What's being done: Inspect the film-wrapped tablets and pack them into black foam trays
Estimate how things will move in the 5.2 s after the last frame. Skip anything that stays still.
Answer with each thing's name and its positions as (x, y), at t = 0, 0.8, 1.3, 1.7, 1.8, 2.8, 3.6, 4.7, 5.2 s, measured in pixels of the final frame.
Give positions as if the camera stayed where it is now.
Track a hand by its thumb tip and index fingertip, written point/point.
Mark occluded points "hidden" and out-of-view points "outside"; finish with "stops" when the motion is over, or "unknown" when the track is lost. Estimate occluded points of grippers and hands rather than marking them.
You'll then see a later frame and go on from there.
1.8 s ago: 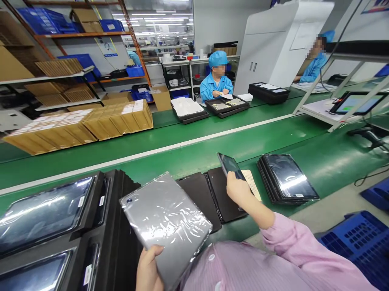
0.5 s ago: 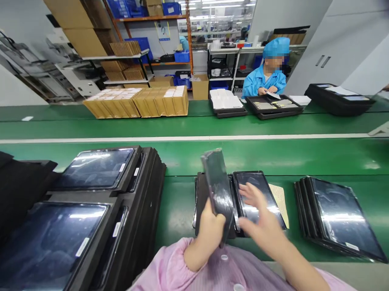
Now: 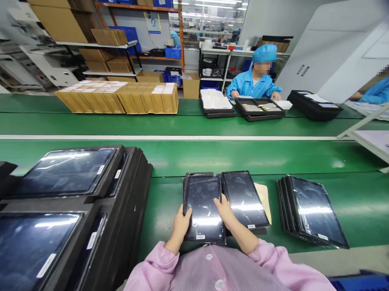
film-wrapped grey tablet: (204, 208) (245, 194) (257, 190) (255, 197) (246, 185) (332, 198) (330, 192) hidden hidden
film-wrapped grey tablet: (246, 199) (259, 184) (266, 177) (262, 182) (253, 171) hidden hidden hidden hidden
film-wrapped grey tablet: hidden (197, 198) (197, 198) (197, 198) (197, 198) (197, 198) (197, 198) (206, 206) (208, 205)
black foam sheet: hidden hidden hidden (250, 195) (241, 183) hidden hidden hidden hidden
black foam sheet: hidden hidden (247, 179) (246, 187) (238, 174) hidden hidden hidden hidden
left hand: (191, 206)/(188, 200) (234, 195)/(229, 191) (241, 201)/(229, 193) (240, 198)/(223, 176) (237, 191)/(223, 179) (328, 206)/(299, 190) (311, 206)/(291, 207) (195, 212)/(186, 206) (195, 207)/(178, 196)
right hand: (214, 197)/(213, 193) (252, 186)/(250, 185) (264, 204)/(260, 190) unknown

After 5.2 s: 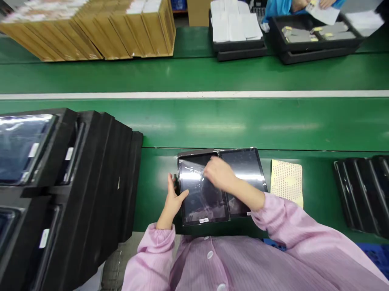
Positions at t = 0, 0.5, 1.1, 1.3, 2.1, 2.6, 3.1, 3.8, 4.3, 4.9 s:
film-wrapped grey tablet: (202, 188) (202, 181) (202, 181) (202, 181) (202, 181) (202, 181) (202, 181) (202, 181) (216, 197) (199, 202)
clear plastic film: (243, 179) (243, 179) (243, 179) (243, 179) (243, 200) (239, 178) (243, 152) (243, 168) (249, 193) hidden
left hand: (188, 187)/(169, 172) (184, 175)/(175, 163) (184, 172)/(178, 162) (183, 173)/(171, 162) (229, 192)/(226, 191) (219, 169)/(226, 159) (217, 173)/(226, 162) (219, 181)/(227, 176) (203, 197)/(190, 195) (203, 200)/(196, 190)
right hand: (203, 177)/(205, 182) (225, 208)/(213, 212) (209, 197)/(206, 189) (233, 203)/(224, 193) (281, 203)/(270, 202) (257, 184)/(257, 188) (260, 153)/(259, 159) (273, 172)/(262, 178) unknown

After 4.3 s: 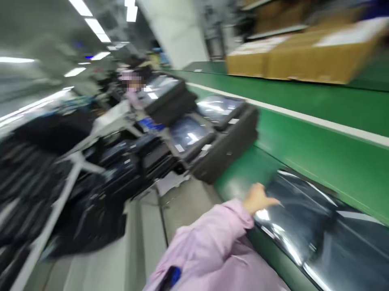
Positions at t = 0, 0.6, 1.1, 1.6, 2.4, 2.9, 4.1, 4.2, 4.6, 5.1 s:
film-wrapped grey tablet: (296, 214) (273, 202) (359, 232) outside outside outside outside outside outside outside
film-wrapped grey tablet: (353, 255) hidden hidden outside (357, 237) (345, 235) (340, 216) (382, 261) (342, 261) (354, 270)
left hand: (279, 203)/(266, 191) (280, 203)/(275, 193) (319, 196)/(322, 199) outside outside/(380, 207) (379, 221)/(357, 213) (375, 209)/(360, 213) (378, 204)/(372, 215) outside outside

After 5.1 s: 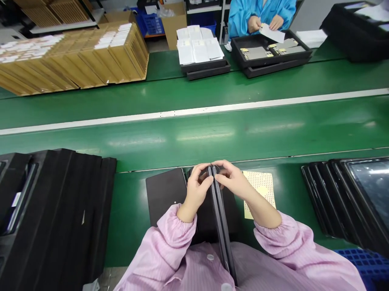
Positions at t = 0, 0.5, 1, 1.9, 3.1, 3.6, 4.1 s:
film-wrapped grey tablet: (219, 220) (219, 220) (219, 222) (214, 222) (231, 204) (238, 199) (220, 211)
film-wrapped grey tablet: (224, 220) (224, 220) (224, 222) (219, 222) (241, 204) (251, 198) (233, 212)
left hand: (211, 177)/(211, 167) (213, 181)/(210, 167) (215, 185)/(211, 165) unknown
right hand: (216, 178)/(211, 168) (216, 181)/(211, 167) (216, 186)/(211, 166) (224, 227)/(216, 198) (231, 173)/(226, 161) (257, 201)/(241, 179) (225, 183)/(214, 161)

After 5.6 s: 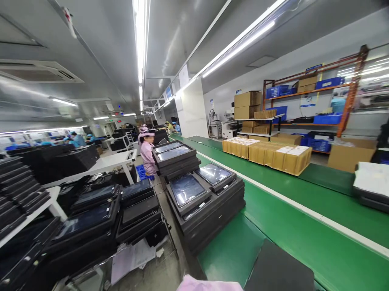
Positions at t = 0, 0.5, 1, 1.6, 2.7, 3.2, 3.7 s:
film-wrapped grey tablet: hidden hidden hidden (268, 248) outside outside (286, 271)

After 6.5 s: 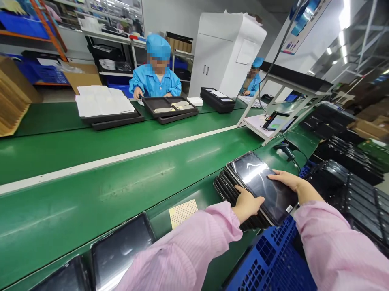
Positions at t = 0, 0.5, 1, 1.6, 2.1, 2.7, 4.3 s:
film-wrapped grey tablet: (263, 186) (261, 188) hidden hidden hidden hidden (248, 181)
clear plastic film: (61, 279) (61, 279) (61, 279) outside outside outside outside
left hand: (262, 200)/(234, 187) (265, 207)/(236, 191) outside outside outside outside unknown
right hand: (267, 178)/(263, 175) (265, 180)/(266, 181) (137, 243)/(135, 228) outside outside outside (175, 245)/(175, 243)

